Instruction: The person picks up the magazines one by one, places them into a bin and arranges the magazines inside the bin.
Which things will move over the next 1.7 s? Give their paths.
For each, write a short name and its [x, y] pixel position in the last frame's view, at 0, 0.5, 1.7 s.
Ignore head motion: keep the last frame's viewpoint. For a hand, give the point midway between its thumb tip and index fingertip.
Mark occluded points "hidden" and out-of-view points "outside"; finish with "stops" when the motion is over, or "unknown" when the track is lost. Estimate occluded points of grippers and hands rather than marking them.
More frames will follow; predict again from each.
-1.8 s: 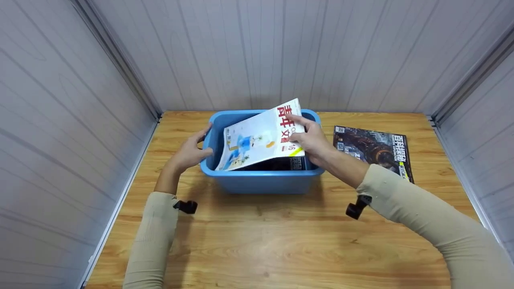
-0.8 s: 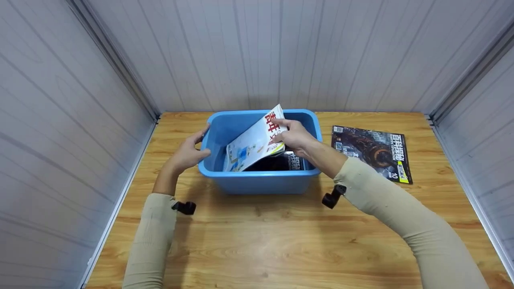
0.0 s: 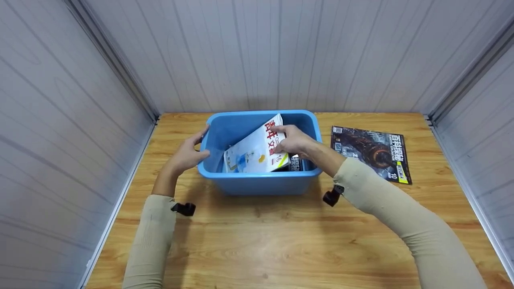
white magazine with red title: [257, 150] [259, 153] [261, 160]
right hand: [269, 138] [272, 145] [278, 151]

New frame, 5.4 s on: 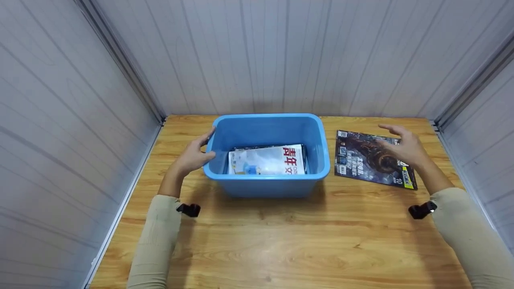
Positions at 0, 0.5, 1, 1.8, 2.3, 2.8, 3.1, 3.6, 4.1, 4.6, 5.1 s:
right hand: [374, 131] [387, 130] [393, 138] [391, 155] [391, 156] [392, 157] [394, 157] [394, 156] [389, 159] [398, 155] [396, 155]

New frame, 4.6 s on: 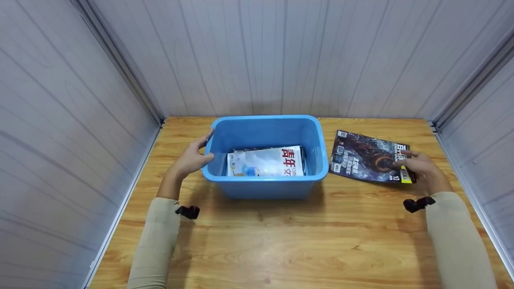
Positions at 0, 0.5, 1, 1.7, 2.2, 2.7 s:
left hand: [210, 140] [216, 142] [220, 135] [220, 134] [225, 139] [229, 168]

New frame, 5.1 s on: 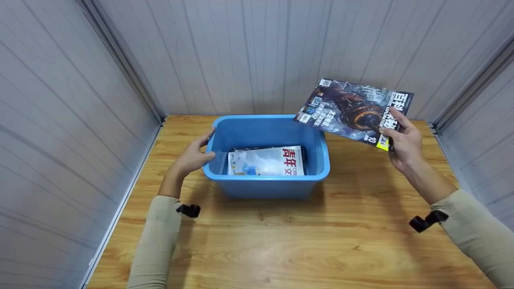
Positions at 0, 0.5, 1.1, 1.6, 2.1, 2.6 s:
left hand: [212, 138] [233, 126] [259, 115] [275, 113] [283, 98] [296, 86]

